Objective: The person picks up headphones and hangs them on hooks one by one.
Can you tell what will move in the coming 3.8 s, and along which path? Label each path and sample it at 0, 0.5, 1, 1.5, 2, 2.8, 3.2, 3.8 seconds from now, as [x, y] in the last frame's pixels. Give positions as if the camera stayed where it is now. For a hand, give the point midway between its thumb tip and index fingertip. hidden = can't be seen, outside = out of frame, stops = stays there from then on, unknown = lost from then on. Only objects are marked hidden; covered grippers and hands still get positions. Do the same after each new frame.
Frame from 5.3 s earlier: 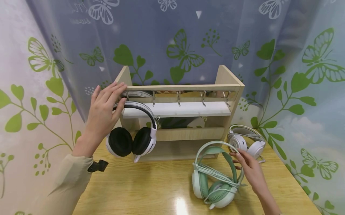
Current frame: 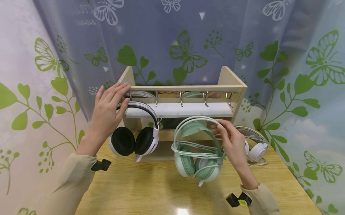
green headphones: [198, 150] [194, 147] [191, 142] [190, 137] [187, 135] [183, 134] stops
right hand: [213, 123] [209, 120] [207, 114] [206, 109] [202, 108] [197, 110] [198, 109] [200, 109]

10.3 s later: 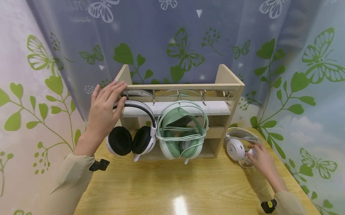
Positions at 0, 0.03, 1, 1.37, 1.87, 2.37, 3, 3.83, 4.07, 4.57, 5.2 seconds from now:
white headphones with gray cable: [243, 147] [243, 147] [240, 153] [240, 156] [239, 158] stops
right hand: [243, 149] [243, 149] [243, 155] [242, 158] [241, 161] [248, 151] [254, 138] [252, 142] [252, 143] [251, 143] [251, 145]

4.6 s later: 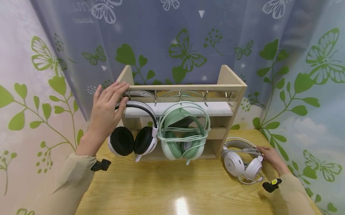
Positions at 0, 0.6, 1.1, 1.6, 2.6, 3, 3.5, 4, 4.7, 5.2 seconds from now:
white headphones with gray cable: [243, 160] [242, 160] [244, 160] [245, 160] [246, 160] [245, 160] [245, 160] [246, 161] stops
right hand: [254, 145] [253, 147] [257, 144] [258, 143] [258, 138] [256, 138] [256, 138] [257, 138] stops

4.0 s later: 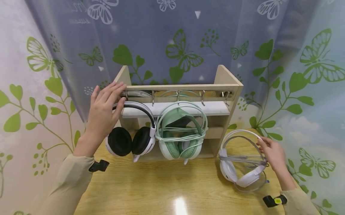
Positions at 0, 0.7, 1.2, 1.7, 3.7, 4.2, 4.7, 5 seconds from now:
white headphones with gray cable: [243, 160] [245, 163] [244, 162] [242, 160] [240, 143] [238, 138] [236, 136] [235, 135]
right hand: [254, 137] [256, 138] [256, 138] [255, 136] [255, 117] [254, 112] [250, 111] [250, 110]

